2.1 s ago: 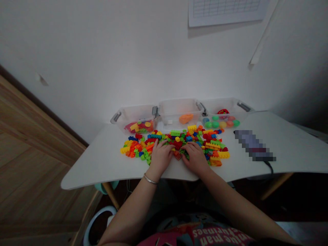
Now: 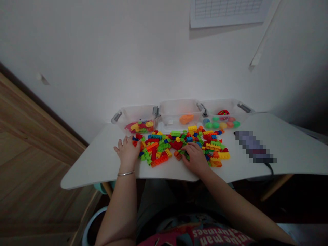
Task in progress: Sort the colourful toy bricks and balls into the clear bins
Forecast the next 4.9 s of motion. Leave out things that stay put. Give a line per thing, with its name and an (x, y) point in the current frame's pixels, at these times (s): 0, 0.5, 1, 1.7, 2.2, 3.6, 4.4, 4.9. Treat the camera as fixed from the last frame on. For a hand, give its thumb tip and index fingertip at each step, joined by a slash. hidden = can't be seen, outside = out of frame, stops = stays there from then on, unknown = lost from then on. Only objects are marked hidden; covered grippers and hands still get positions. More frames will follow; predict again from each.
red toy brick: (145, 137) (145, 137) (144, 137) (144, 130) (140, 114) hidden hidden hidden
left hand: (139, 141)/(133, 136) (147, 140)/(142, 135) (146, 137)/(143, 135) (145, 133)/(146, 129) (141, 120)/(141, 116) (139, 141)/(134, 140) (136, 140)/(137, 135) (135, 137)/(131, 131)

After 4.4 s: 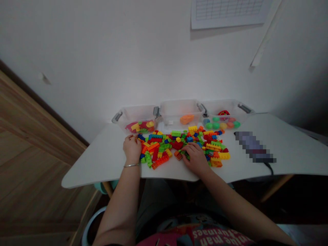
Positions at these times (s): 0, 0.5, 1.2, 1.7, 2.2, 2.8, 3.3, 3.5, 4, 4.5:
small yellow toy brick: hidden (136, 136) (134, 113) hidden hidden hidden hidden hidden hidden hidden
left hand: (137, 140)/(138, 135) (136, 137)/(132, 131) (133, 116)/(134, 110) (143, 118)/(143, 121) (149, 121)/(146, 119) (161, 148)/(157, 138) (168, 151)/(170, 144) (165, 149)/(167, 143) (171, 150)/(173, 147) (170, 147)/(171, 145)

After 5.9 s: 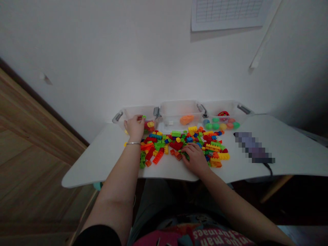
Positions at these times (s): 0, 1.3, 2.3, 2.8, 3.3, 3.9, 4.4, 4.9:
small green toy brick: hidden hidden (147, 123) (140, 120) hidden hidden hidden hidden
left hand: (143, 118)/(142, 118) (173, 148)/(175, 142) (149, 123)/(147, 120) (141, 121)/(141, 119) (140, 120)/(142, 117) (176, 160)/(178, 149) (180, 157)/(179, 148) (180, 156)/(180, 148)
right hand: (183, 154)/(181, 153) (183, 155)/(180, 153) (183, 155)/(180, 153) (183, 154)/(180, 153) (183, 154)/(180, 153) (184, 155)/(180, 150) (187, 152)/(184, 147) (209, 154)/(207, 151)

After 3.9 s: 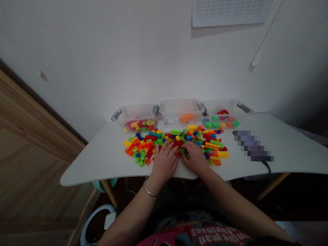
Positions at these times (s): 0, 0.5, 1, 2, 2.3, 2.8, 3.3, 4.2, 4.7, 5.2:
small toy brick: hidden hidden hidden hidden hidden hidden hidden (215, 131) (221, 113) hidden
right hand: (184, 153)/(180, 148) (187, 150)/(184, 145) (209, 152)/(207, 149) (223, 110)/(224, 110) (219, 111)/(218, 110) (211, 117)/(211, 111) (203, 146)/(197, 144) (213, 131)/(212, 130) (221, 112)/(223, 110) (219, 116)/(221, 112)

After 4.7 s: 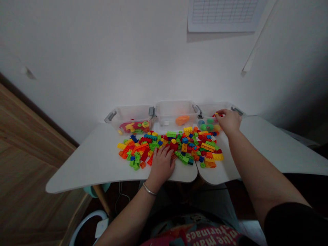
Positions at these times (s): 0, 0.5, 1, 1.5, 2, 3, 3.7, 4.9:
small blue toy brick: hidden hidden hidden (196, 146) (220, 117) hidden hidden hidden
right hand: (216, 115)/(218, 114) (214, 119)/(216, 115) (198, 147)/(194, 145) (197, 147)/(195, 146) (218, 117)/(219, 115) (199, 135)/(199, 134) (193, 146)/(193, 144) (192, 145)/(194, 145)

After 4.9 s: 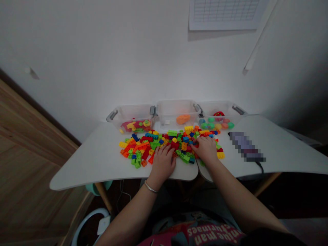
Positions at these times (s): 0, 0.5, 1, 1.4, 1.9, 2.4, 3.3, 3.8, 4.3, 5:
round light blue toy brick: hidden (194, 138) (217, 107) (212, 113) hidden hidden hidden hidden hidden hidden
red toy brick: hidden hidden (203, 137) (203, 137) (203, 137) (203, 137) (204, 137) (214, 120) (216, 113) hidden
right hand: (192, 144)/(195, 143) (195, 140)/(196, 140) (218, 107)/(219, 108) (214, 114)/(215, 115) (211, 124)/(211, 123) (201, 138)/(203, 134) (201, 137)/(201, 135) (211, 119)/(211, 118) (218, 112)/(217, 112) (218, 116)/(217, 115)

